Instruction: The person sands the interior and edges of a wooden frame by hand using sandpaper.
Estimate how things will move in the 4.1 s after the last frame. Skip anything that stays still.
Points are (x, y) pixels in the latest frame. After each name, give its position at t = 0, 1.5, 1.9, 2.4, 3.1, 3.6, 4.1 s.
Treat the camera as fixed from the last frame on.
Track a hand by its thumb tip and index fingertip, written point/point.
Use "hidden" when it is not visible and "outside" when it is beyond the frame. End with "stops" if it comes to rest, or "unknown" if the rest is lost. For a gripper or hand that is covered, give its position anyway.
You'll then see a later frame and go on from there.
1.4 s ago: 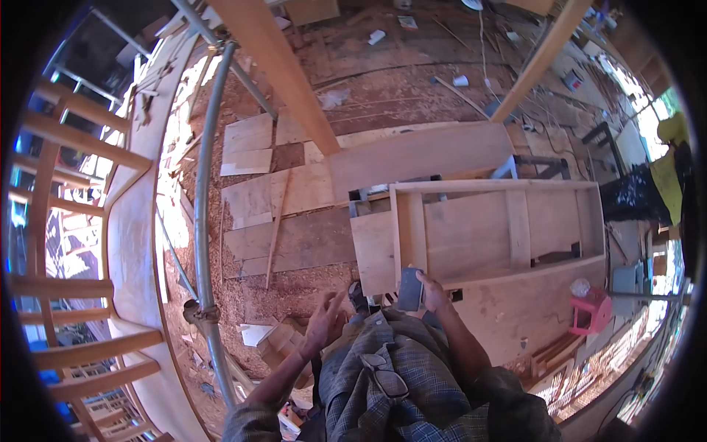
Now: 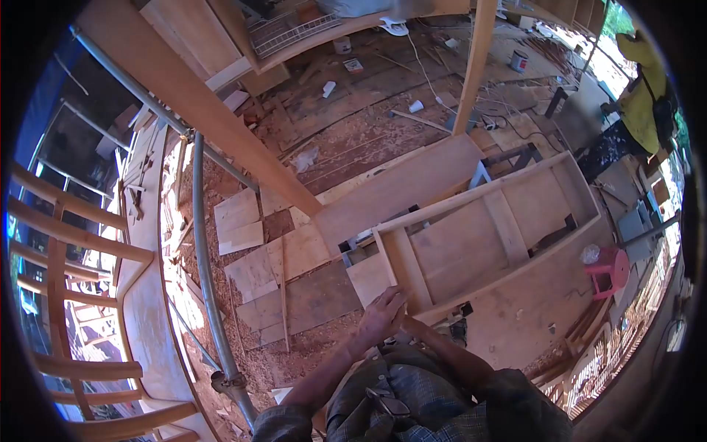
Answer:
dark gray folded sandpaper: hidden (439, 287) (395, 256) (408, 253) (397, 254) (405, 258) (408, 256)
left hand: (402, 305)/(410, 289) (401, 290)/(392, 289) (388, 272)/(383, 276) stops
right hand: (391, 322)/(389, 326) (437, 291)/(434, 281) (403, 263)/(391, 257) (413, 263)/(404, 256) (396, 265)/(388, 259) (402, 268)/(396, 258) (405, 264)/(398, 255)

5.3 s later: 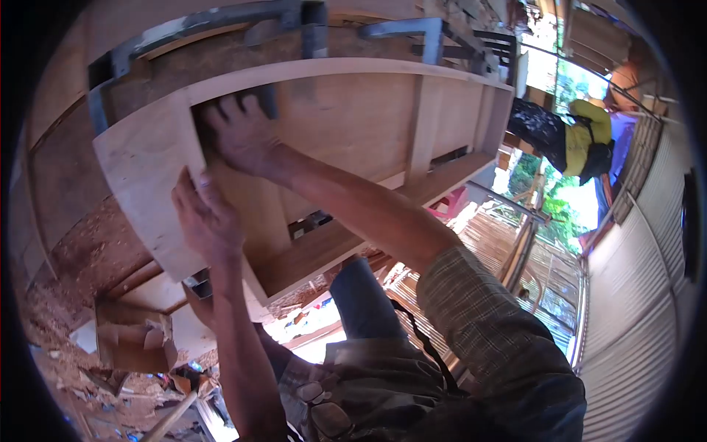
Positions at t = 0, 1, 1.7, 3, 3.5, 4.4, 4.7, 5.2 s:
dark gray folded sandpaper: (237, 109) (247, 116) (248, 107) (291, 95) (300, 92) (245, 108) (327, 103) (242, 215)
left hand: (201, 177)/(187, 167) (204, 178)/(191, 167) (202, 175)/(191, 164) (203, 179)/(185, 165) (205, 177)/(186, 167) (204, 175)/(190, 166) (202, 176)/(197, 166) (210, 121)/(200, 124)
right hand: (219, 140)/(215, 126) (238, 144)/(221, 125) (228, 136)/(211, 114) (288, 115)/(274, 95) (289, 111)/(278, 88) (235, 133)/(206, 111) (324, 114)/(320, 97) (246, 206)/(248, 194)

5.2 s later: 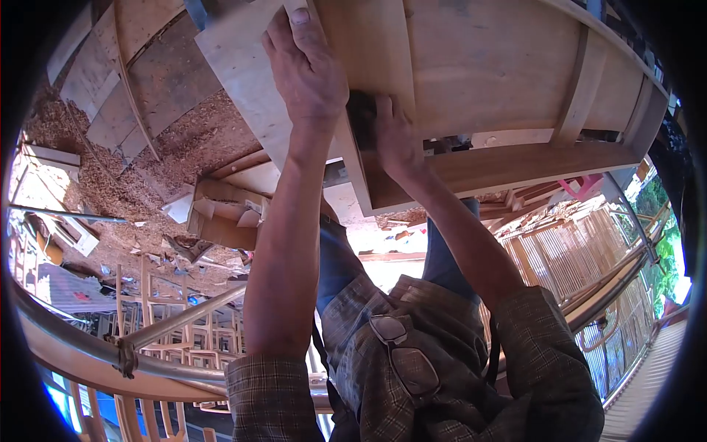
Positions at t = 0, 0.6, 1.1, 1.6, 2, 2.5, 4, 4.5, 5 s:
dark gray folded sandpaper: (366, 117) (372, 42) (399, 123) (384, 59) (375, 92) (372, 112) (359, 35) (374, 83) (401, 140)
left hand: (322, 3)/(316, 11) (294, 15)/(297, 15) (286, 20)/(279, 17) (317, 29)/outside (325, 46)/(300, 11) (327, 47)/(305, 13) (320, 33)/(303, 20) (296, 11)/(307, 18) (298, 9)/(309, 19)
right hand: (372, 109)/(377, 96) (376, 60)/(357, 34) (393, 143)/(376, 132) (388, 105)/(372, 89) (385, 112)/(366, 97) (380, 137)/(361, 109) (358, 78)/(341, 35) (371, 120)/(350, 83) (400, 161)/(376, 134)

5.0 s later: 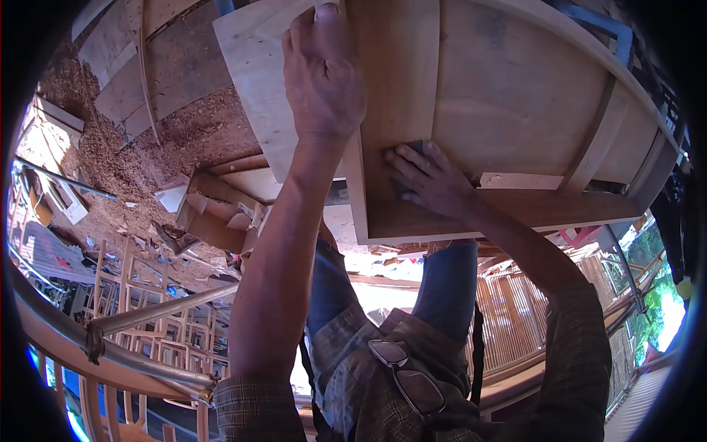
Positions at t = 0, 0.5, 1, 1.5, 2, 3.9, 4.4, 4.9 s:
dark gray folded sandpaper: (410, 169) (389, 137) (378, 57) (387, 60) (397, 169) hidden hidden (378, 149)
left hand: (330, 3)/(339, 20) (327, 24)/(331, 19) (327, 9)/(334, 17) stops
right hand: (405, 191)/(385, 160) (397, 168)/(373, 139) (371, 99)/(353, 54) (371, 107)/(358, 63) (406, 178)/(388, 156) unknown

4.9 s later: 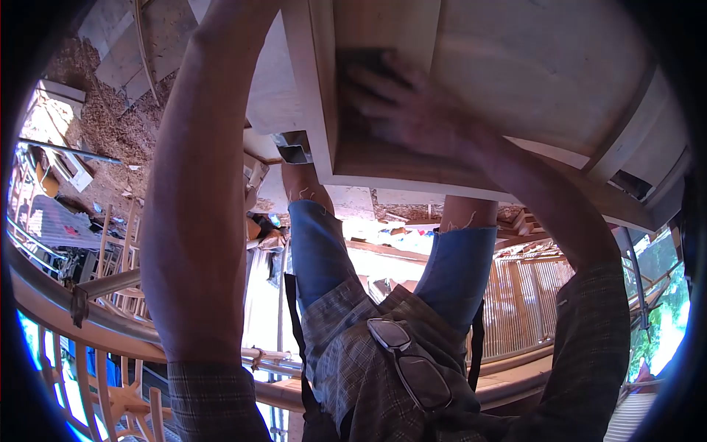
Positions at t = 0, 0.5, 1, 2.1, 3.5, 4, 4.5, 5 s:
dark gray folded sandpaper: (367, 91) (375, 51) (364, 88) (372, 81) outside (395, 20) (384, 138) (368, 126)
right hand: (388, 105)/(361, 94) (403, 124)/(367, 114) (400, 86)/(369, 81) (408, 110)/(374, 97) (405, 37)/outside (396, 50)/(381, 9) (387, 168)/(394, 136) (337, 141)/(370, 123)

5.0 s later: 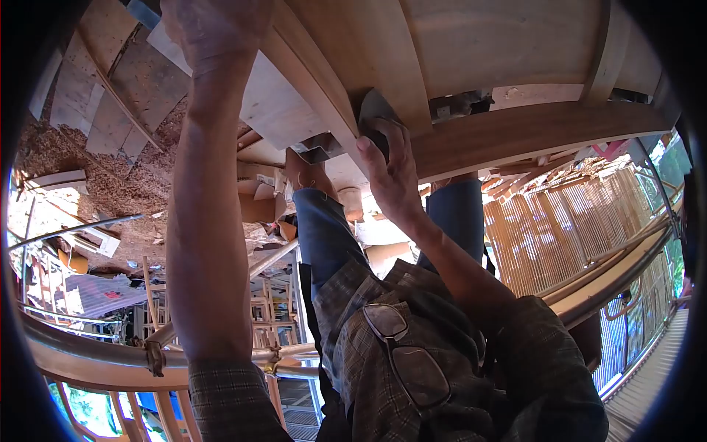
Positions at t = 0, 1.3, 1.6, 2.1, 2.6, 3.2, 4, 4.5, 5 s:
dark gray folded sandpaper: (378, 122) (405, 132) (422, 126) (366, 112) (350, 124) (361, 111) (340, 116) (330, 88) (297, 81)
right hand: (359, 144)/(377, 116) (379, 141)/(426, 117) (422, 111)/(440, 93) (351, 133)/(359, 92) (350, 143)/(355, 108) (345, 104)/(359, 87) (322, 108)/(339, 61) (329, 80)/(322, 39) (279, 112)/(298, 55)

